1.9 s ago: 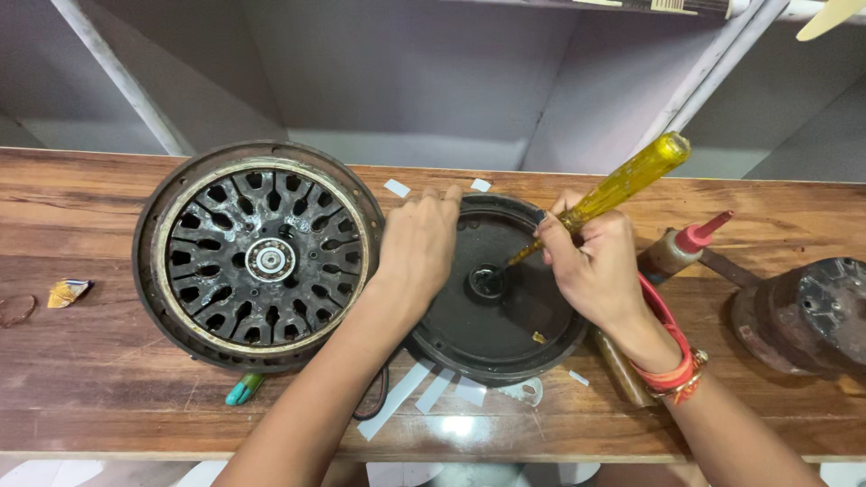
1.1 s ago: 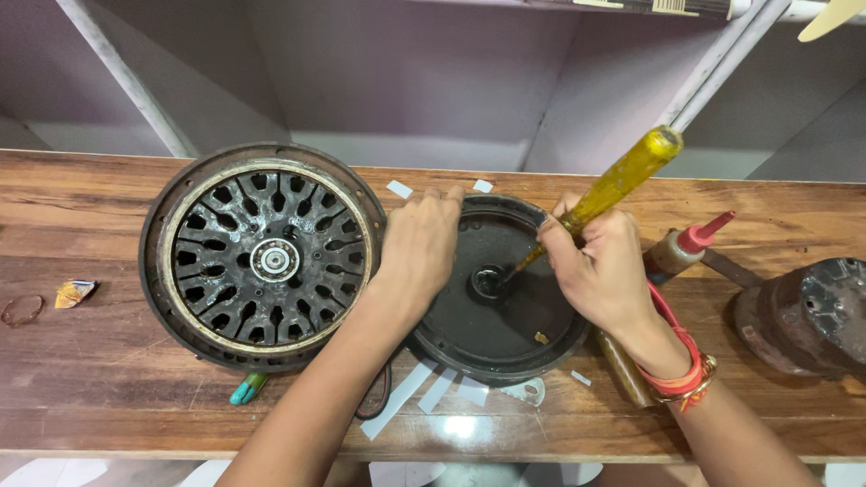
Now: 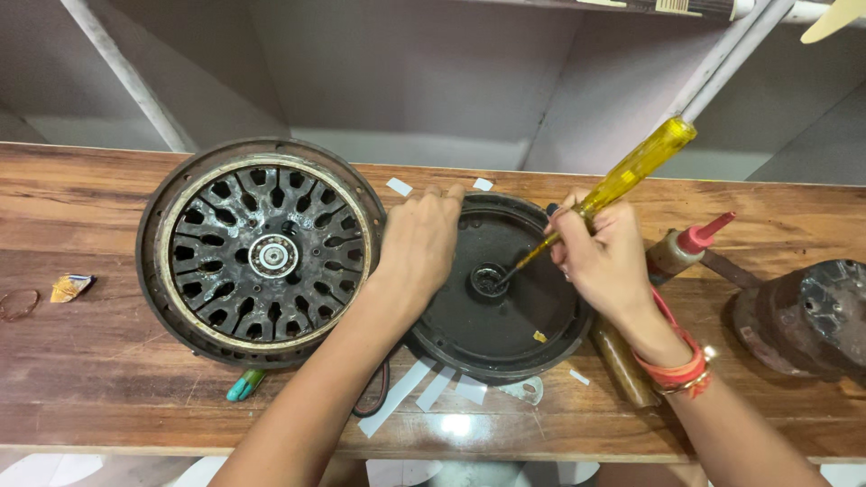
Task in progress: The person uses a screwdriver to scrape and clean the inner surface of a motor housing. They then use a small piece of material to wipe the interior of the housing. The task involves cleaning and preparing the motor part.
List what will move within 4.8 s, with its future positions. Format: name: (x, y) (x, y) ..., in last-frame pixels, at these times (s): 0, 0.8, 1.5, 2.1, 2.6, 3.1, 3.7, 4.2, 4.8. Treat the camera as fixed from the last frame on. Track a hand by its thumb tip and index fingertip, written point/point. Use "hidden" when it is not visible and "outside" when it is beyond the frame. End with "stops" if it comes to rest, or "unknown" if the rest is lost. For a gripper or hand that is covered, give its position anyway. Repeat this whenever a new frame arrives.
right hand: (557, 213)/(552, 235) (554, 209)/(548, 233) (557, 211)/(553, 237) (561, 209)/(557, 235) (559, 213)/(553, 237) (544, 216)/(554, 238) (567, 194)/(575, 235) (567, 179)/(567, 226) (557, 190)/(559, 229)

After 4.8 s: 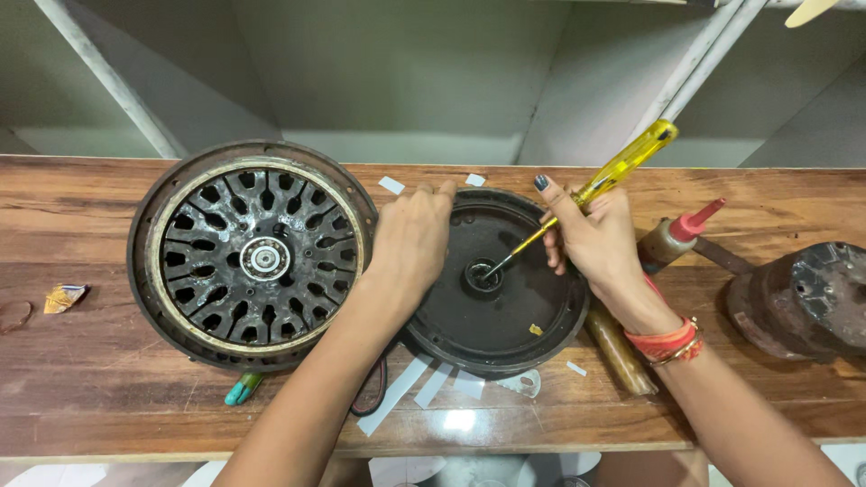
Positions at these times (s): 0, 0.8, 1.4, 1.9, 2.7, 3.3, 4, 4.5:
yellow-handled screwdriver: (579, 202) (596, 191) (594, 189) (670, 162) (604, 190) (608, 190) (619, 188) (615, 186)
small white paper piece: (470, 384) hidden hidden (512, 227) (489, 196) (488, 197) (487, 198) (492, 205)
left hand: (431, 235)/(444, 182) (494, 452)/(488, 397) (461, 461)/(472, 451) (504, 227)/(513, 192) (471, 210)/(473, 181) (469, 212)/(471, 181) (468, 213)/(470, 181) (473, 217)/(477, 184)
right hand: (544, 184)/(548, 223) (584, 161)/(571, 199) (581, 159)/(567, 197) (689, 134)/(656, 154) (617, 181)/(603, 183) (620, 179)/(612, 183) (630, 180)/(622, 184) (632, 175)/(625, 180)

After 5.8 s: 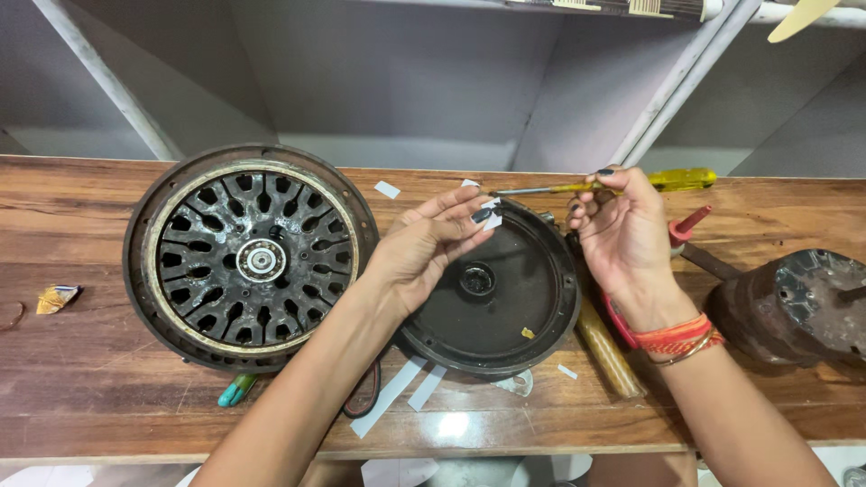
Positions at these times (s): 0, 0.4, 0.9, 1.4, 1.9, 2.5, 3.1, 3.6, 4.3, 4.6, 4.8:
yellow-handled screwdriver: (604, 185) (629, 173) (593, 189) (566, 194) (572, 194) (563, 198) stops
small white paper piece: (490, 214) (481, 208) (472, 202) stops
left hand: (469, 222)/(474, 192) (462, 218)/(466, 189) (455, 213)/(456, 187) stops
right hand: (609, 173)/(602, 180) (634, 154)/(623, 165) (544, 208)/(533, 222) (528, 214)/(519, 235) (534, 214)/(526, 231) (529, 218)/(522, 237) (535, 214)/(525, 233) (532, 216)/(524, 232) (535, 213)/(524, 231) stops

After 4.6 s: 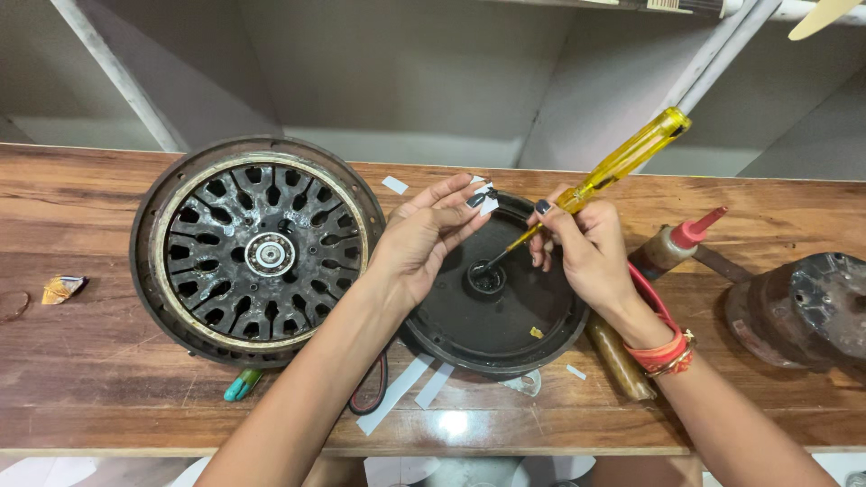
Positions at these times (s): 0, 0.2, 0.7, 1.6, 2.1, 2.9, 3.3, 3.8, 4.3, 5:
yellow-handled screwdriver: (580, 193) (579, 192) (583, 188) (576, 194) (658, 175) (643, 186) (660, 187) (684, 186) (605, 199) (587, 196)
right hand: (548, 208)/(535, 227) (547, 205)/(539, 228) (552, 204)/(544, 225) (546, 196)/(541, 228) (641, 174)/(618, 183) (631, 187)/(620, 180) (640, 189)/(631, 178) (654, 187)/(641, 185) (555, 215)/(549, 228) (554, 210)/(548, 227)

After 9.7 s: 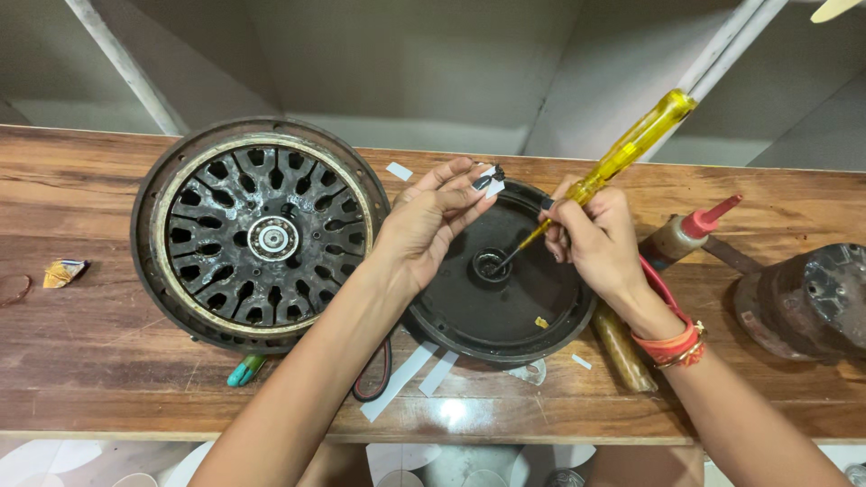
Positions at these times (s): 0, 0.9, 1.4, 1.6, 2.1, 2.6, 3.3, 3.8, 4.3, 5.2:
yellow-handled screwdriver: (593, 184) (594, 181) (592, 192) (582, 188) (589, 181) (660, 162) (634, 167) (661, 163) (684, 161) (593, 187)
right hand: (554, 202)/(550, 221) (560, 199)/(551, 217) (538, 213)/(542, 232) (535, 216)/(542, 222) (559, 188)/(555, 216) (664, 151)/(643, 154) (633, 159)/(622, 163) (649, 160)/(639, 163) (653, 159)/(646, 172) (538, 208)/(543, 226)

